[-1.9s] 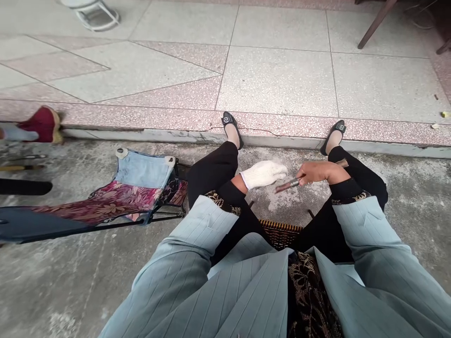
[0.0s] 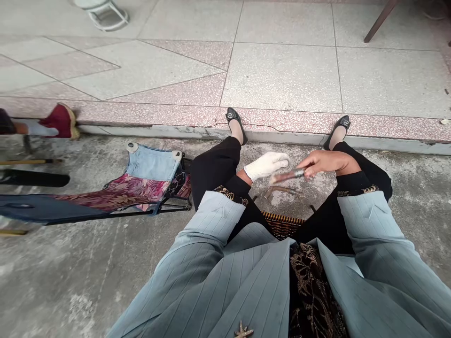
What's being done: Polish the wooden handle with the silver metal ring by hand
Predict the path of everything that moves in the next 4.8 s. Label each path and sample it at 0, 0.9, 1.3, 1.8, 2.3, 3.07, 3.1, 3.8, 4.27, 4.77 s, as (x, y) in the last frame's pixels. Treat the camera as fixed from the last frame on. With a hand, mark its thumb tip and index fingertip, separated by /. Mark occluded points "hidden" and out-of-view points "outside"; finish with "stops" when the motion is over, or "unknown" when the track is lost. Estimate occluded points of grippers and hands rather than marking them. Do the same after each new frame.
wooden handle with silver metal ring: (304, 172) (311, 174) (306, 143) (315, 162) (309, 143) (306, 162) (308, 155) (311, 165) (311, 143) (313, 150)
left hand: (288, 162)/(287, 167) (288, 163)/(285, 168) (296, 161)/(293, 169) (285, 154)/(280, 157) (287, 160)/(284, 168) (282, 156)/(281, 162) (284, 157)/(282, 164) (287, 165)/(284, 171) (290, 163)/(288, 172) (287, 170)/(284, 171)
right hand: (306, 175)/(301, 177) (307, 179)/(308, 181) (304, 147)/(306, 151) (306, 163)/(309, 166) (306, 144)/(308, 149) (304, 166)/(298, 168) (306, 158)/(300, 161) (304, 169)/(306, 172) (312, 143)/(307, 147) (308, 150)/(310, 154)

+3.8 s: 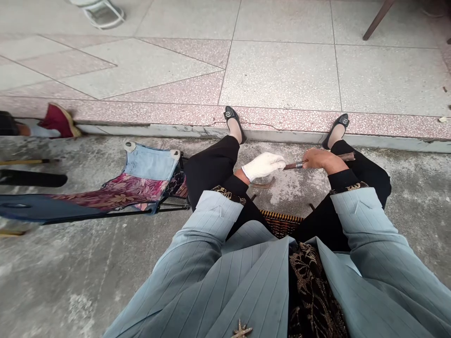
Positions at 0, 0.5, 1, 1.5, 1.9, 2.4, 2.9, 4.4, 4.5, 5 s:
wooden handle with silver metal ring: (310, 163) (309, 141) (312, 149) (304, 154) (307, 144) (300, 172) (311, 136) (303, 177) (300, 176) (307, 153)
right hand: (303, 168)/(305, 170) (310, 141)/(306, 145) (306, 149)/(308, 153) (302, 159)/(297, 161) (303, 145)/(305, 149) (299, 178)/(298, 180) (304, 134)/(308, 139) (299, 182)/(304, 182) (300, 182)/(300, 183) (297, 153)/(302, 155)

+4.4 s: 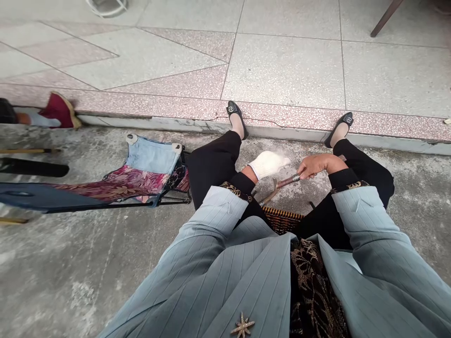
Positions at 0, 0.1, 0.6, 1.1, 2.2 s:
wooden handle with silver metal ring: (304, 175) (301, 173) (310, 150) (306, 156) (304, 149)
left hand: (283, 165)/(285, 164) (285, 165)/(286, 163) (289, 168)/(285, 167) (292, 161)/(291, 163) unknown
right hand: (301, 180)/(306, 179) (302, 179)/(301, 181) (299, 150)/(304, 153) (300, 161)/(303, 166) (300, 150)/(306, 157)

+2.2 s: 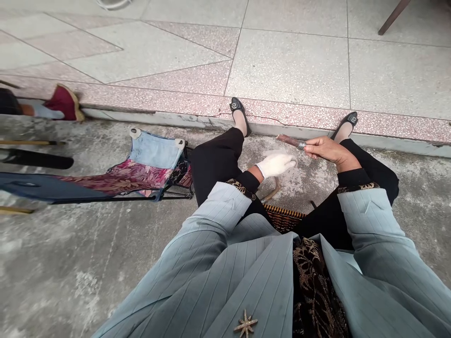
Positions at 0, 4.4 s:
right hand: (303, 148)/(310, 156) (302, 156)/(300, 159)

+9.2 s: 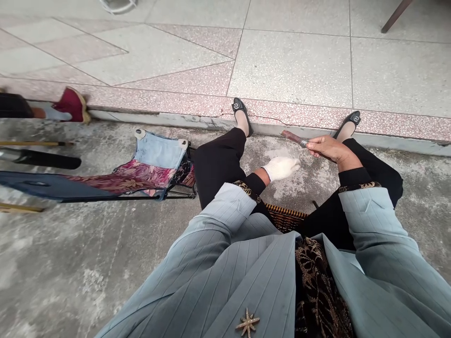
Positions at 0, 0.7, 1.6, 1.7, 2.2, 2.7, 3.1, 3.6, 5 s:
wooden handle with silver metal ring: (310, 146) (314, 141) (308, 152) (309, 147) (318, 155) (308, 153) (314, 151) (308, 148) (326, 240)
right hand: (305, 146)/(311, 153) (312, 140)/(314, 147) (306, 156)/(308, 161) (306, 149)/(308, 154) (306, 157)/(312, 159) (304, 159)/(308, 164) (304, 151)/(309, 154) (305, 149)/(308, 156) (320, 251)/(301, 237)

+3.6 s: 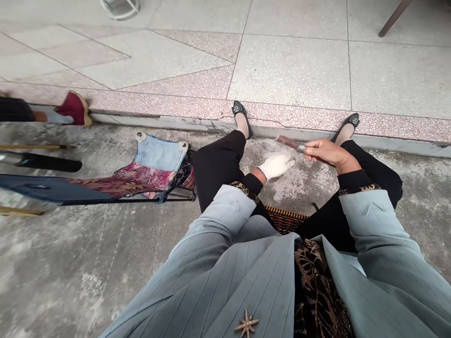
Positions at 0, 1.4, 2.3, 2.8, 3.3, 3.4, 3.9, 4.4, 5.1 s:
wooden handle with silver metal ring: (307, 149) (324, 241) (328, 257) (345, 195) (338, 240) (339, 217) (332, 209) (331, 227) (325, 243)
left hand: (294, 161)/(291, 163) (300, 183)/(295, 174) (310, 208)/(306, 195) (311, 218)/(306, 204) (317, 212)/(317, 204) (314, 216)/(312, 209) (299, 214)/(292, 196) (315, 214)/(309, 211) (308, 200)/(305, 186)
right hand: (304, 151)/(307, 157) (318, 252)/(299, 239) (323, 268)/(318, 256) (339, 201)/(338, 197) (331, 259)/(315, 233) (329, 228)/(320, 214) (317, 214)/(317, 206) (327, 241)/(316, 224) (320, 253)/(315, 252)

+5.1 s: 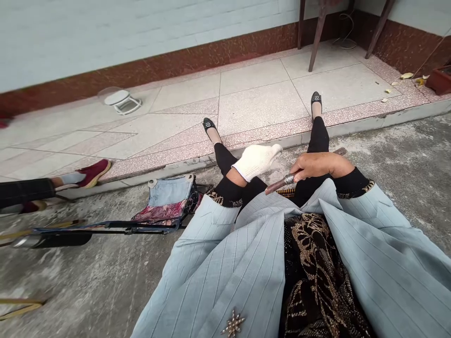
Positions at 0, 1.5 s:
wooden handle with silver metal ring: (297, 175) (295, 152)
left hand: (278, 155)/(277, 151) (293, 171)/(295, 173)
right hand: (296, 181)/(296, 186) (292, 154)/(296, 159)

